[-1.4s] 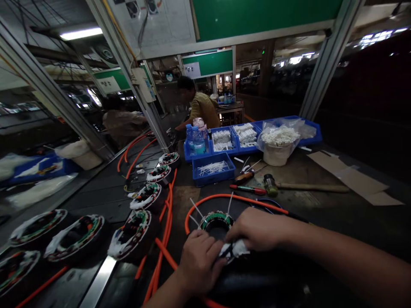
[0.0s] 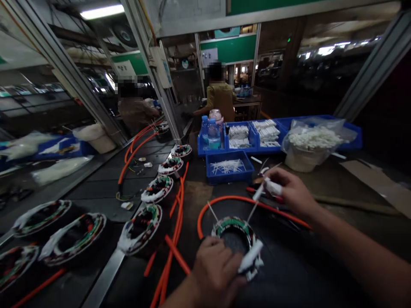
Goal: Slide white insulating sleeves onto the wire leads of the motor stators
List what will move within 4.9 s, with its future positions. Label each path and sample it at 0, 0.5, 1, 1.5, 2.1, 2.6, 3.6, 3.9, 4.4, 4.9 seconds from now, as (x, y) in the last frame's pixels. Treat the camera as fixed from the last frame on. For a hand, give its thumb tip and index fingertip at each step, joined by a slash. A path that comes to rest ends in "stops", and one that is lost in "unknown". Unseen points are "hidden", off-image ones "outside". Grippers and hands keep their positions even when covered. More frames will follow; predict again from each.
motor stator with green circuit board: (234, 246) (238, 251) (238, 251) (238, 254) (236, 250) (242, 257) (238, 248) (240, 250) (239, 247) (239, 255)
white insulating sleeve: (259, 192) (277, 268) (255, 294) (250, 276) (241, 272) (246, 282) (245, 282) (245, 283) (245, 281) (249, 275)
white insulating sleeve: (274, 187) (297, 282) outside (265, 291) (252, 266) (286, 267) (277, 251) (274, 246) (264, 255) hidden
left hand: (246, 282)/(244, 261) (256, 298)/(242, 267) (252, 291)/(238, 269) (253, 295)/(251, 266) (243, 288)/(243, 276) (245, 296)/(252, 271) (246, 286)/(248, 271) (246, 287)/(247, 271) (252, 276)/(253, 272) (243, 283)/(249, 279)
right hand: (262, 186)/(264, 182) (289, 277)/(287, 266) outside/(259, 305) (267, 283)/(249, 262) (257, 261)/(247, 266) (284, 257)/(267, 254) (258, 257)/(259, 258) (268, 249)/(256, 255) (260, 252)/(256, 253) (255, 254)/(250, 254)

